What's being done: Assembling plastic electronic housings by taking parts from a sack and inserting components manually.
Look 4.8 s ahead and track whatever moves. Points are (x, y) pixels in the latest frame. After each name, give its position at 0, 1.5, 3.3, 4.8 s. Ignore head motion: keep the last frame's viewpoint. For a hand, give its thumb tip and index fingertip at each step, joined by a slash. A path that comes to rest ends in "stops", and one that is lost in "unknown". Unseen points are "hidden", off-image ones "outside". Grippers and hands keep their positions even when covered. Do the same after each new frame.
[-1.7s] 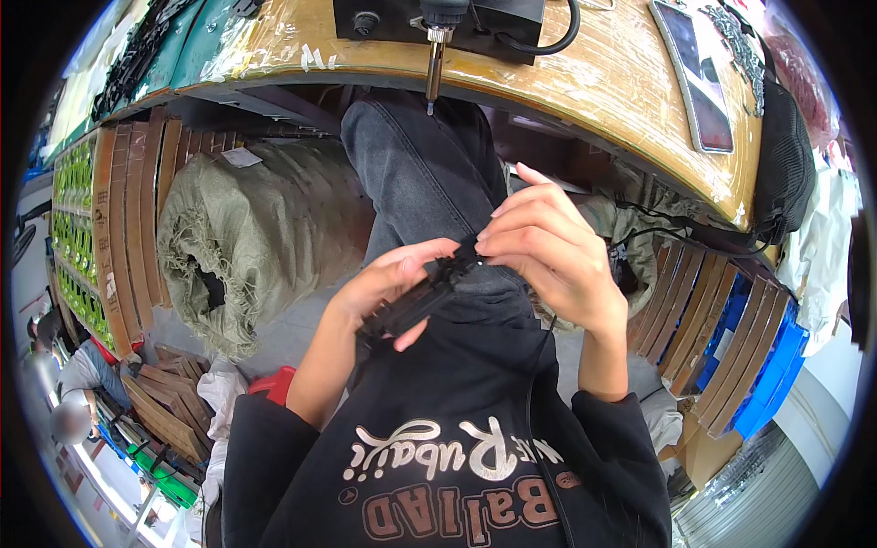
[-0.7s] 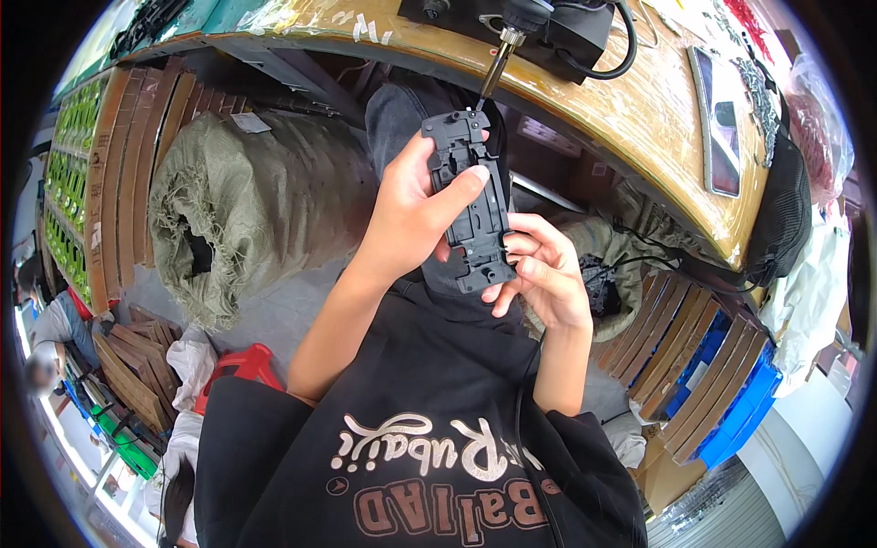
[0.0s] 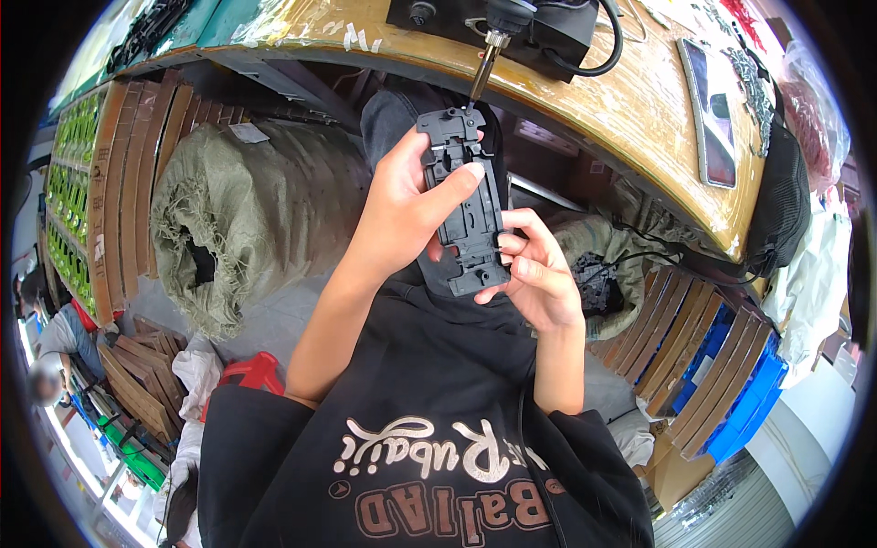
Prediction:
black plastic housing: (463, 201) (461, 199) (589, 336) hidden
left hand: (476, 171)/(472, 140) (465, 149)/(471, 120) (238, 230)/(230, 222) (136, 253)/(138, 257)
right hand: (514, 262)/(494, 216) (510, 258)/(497, 207) (595, 350)/(592, 341) (753, 147)/(753, 140)

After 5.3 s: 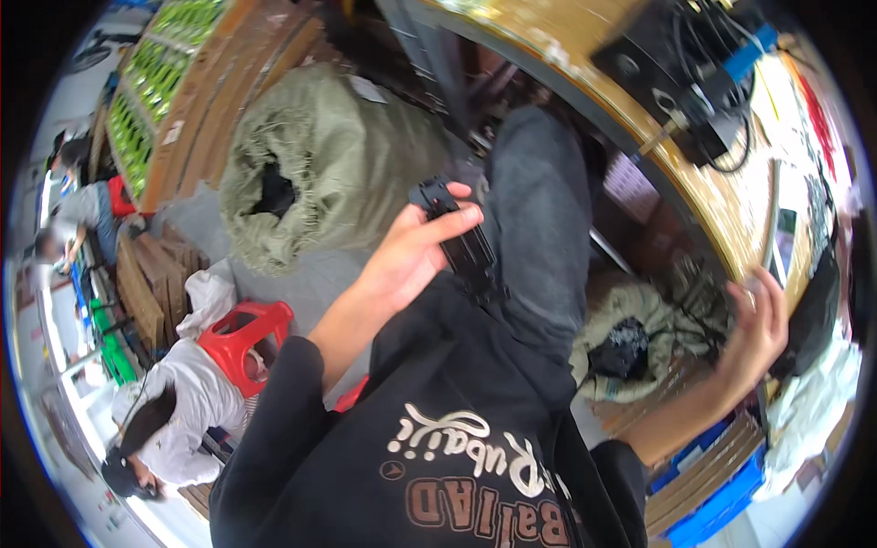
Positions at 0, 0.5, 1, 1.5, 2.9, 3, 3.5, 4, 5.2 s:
black plastic housing: (458, 241) (507, 327) (520, 311) (527, 321) (507, 315) (508, 315) (511, 311) (511, 306) (519, 332)
small silver metal clip: hidden (588, 278) (590, 266) hidden hidden hidden hidden (585, 273) (574, 304)
left hand: (463, 210)/(466, 194) (540, 283)/(572, 315) (546, 260)/(587, 273) (558, 294)/(578, 275) (539, 285)/(554, 292) (538, 284)/(553, 292) (540, 277)/(557, 285) (536, 260)/(577, 279) (560, 320)/(572, 317)
right hand: (764, 289)/(760, 274) (599, 270)/(604, 256) (596, 262)/(609, 245) (580, 263)/(586, 252) (561, 291)/(558, 273) (560, 292)/(558, 273) (561, 298)/(557, 274) (588, 281)/(594, 273) (570, 308)/(586, 299)

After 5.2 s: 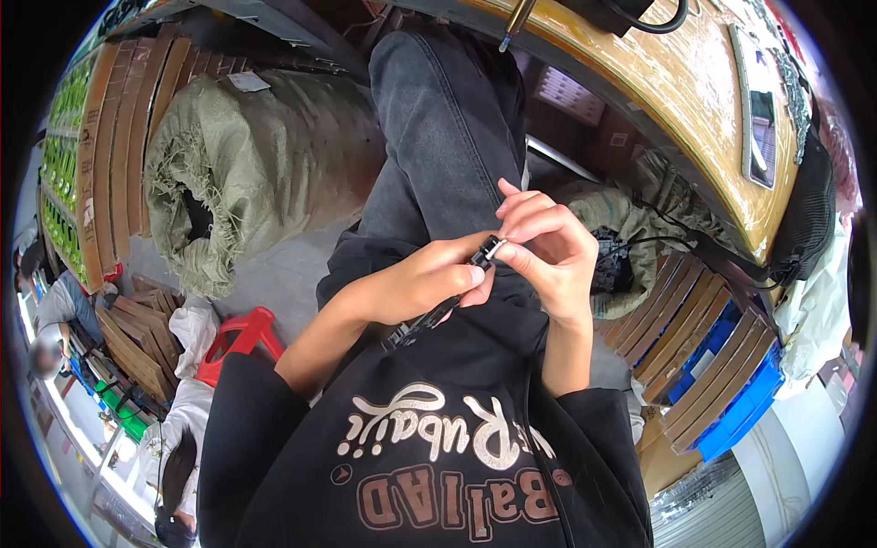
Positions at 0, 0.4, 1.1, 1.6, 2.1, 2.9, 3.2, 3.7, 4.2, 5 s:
black plastic housing: (438, 296) (443, 296) (441, 268) (475, 157) (483, 150) (481, 148) (478, 144) (481, 138) (480, 145) (633, 303)
left hand: (482, 273)/(506, 260) (489, 278)/(508, 264) (477, 242)/(513, 227) (500, 114)/(483, 95) (511, 103)/(492, 84) (510, 104)/(495, 84) (506, 100)/(488, 82) (510, 90)/(494, 72) (507, 103)/(491, 78) (175, 213)/(177, 214)
right hand: (496, 252)/(512, 237) (500, 254)/(517, 238) (517, 235)/(515, 214) (505, 247)/(502, 184) (512, 240)/(511, 180) (512, 241)/(509, 177) (507, 233)/(504, 171) (508, 231)/(512, 166) (511, 234)/(509, 171) (629, 316)/(629, 312)

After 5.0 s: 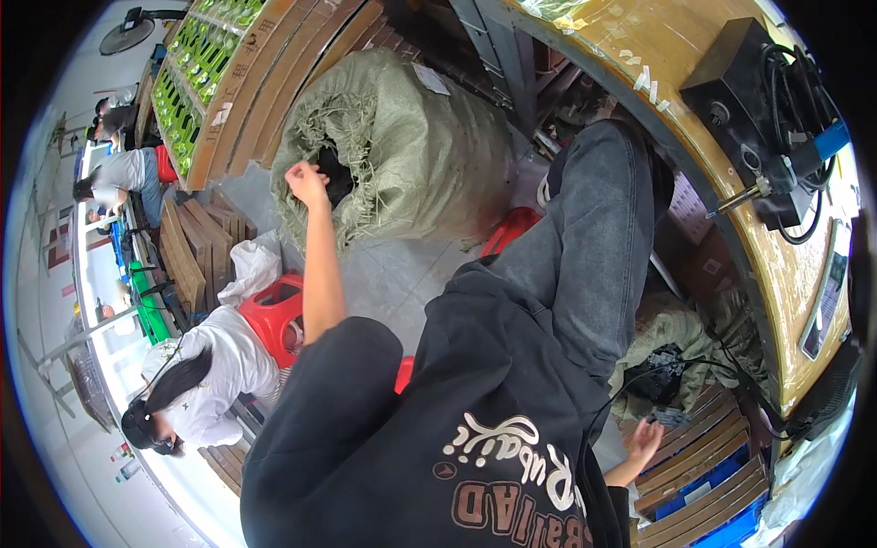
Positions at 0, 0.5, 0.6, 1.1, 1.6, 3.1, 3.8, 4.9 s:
black plastic housing: (667, 416) (637, 369) (644, 379) hidden hidden hidden hidden hidden
black plastic housing: hidden hidden hidden hidden hidden (320, 185) (280, 208) (606, 316)
left hand: (306, 160)/(306, 161) (324, 175)/(303, 163) (348, 161)/(335, 160) (356, 138)/(358, 142) (368, 121)/(366, 121) (313, 182)/(320, 190) (275, 218)/(269, 217) (616, 304)/(637, 295)
right hand: (659, 427)/(660, 423) (655, 392)/(660, 388) (682, 428)/(687, 431) unknown

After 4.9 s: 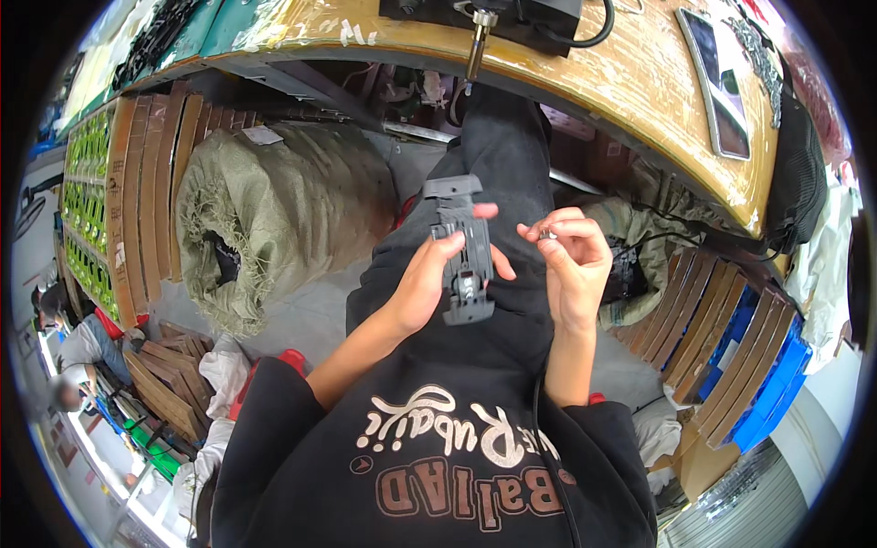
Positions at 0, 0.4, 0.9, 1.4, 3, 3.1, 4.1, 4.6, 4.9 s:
black plastic housing: (462, 251) (430, 229) (432, 240) (435, 253) (454, 185) (454, 185) (452, 173) (458, 174) (612, 248)
small silver metal clip: (547, 236) (525, 243) (520, 236) (522, 233) hidden hidden hidden hidden hidden
left hand: (457, 234)/(490, 213) (476, 243)/(420, 166) (482, 250)/(466, 213) (483, 268)/(470, 229) (468, 144)/(455, 115) (468, 144)/(455, 115) (466, 132)/(453, 104) (472, 137)/(458, 110) (426, 179)/(427, 159)
right hand: (542, 243)/(552, 231) (535, 253)/(540, 238) (526, 249)/(557, 219) (526, 246)/(558, 224) (487, 223)/(486, 168) (487, 223)/(486, 168) (487, 210)/(486, 155) (493, 211)/(491, 159) (609, 274)/(621, 249)

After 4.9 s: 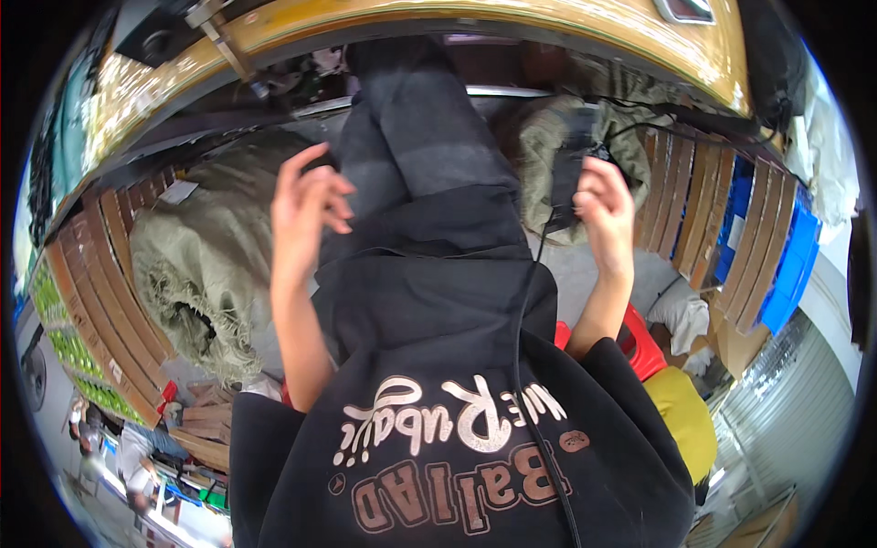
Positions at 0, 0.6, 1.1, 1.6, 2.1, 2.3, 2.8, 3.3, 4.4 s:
black plastic housing: (571, 167) (587, 183) hidden hidden hidden hidden hidden hidden hidden
left hand: (323, 175)/(321, 150) (189, 279)/(188, 274) (203, 306)/(208, 307) (247, 294)/(238, 297) (207, 271)/(222, 282) (211, 277)/(222, 288) (154, 361)/(155, 384) unknown
right hand: (578, 197)/(583, 162) (613, 184)/(620, 182) unknown

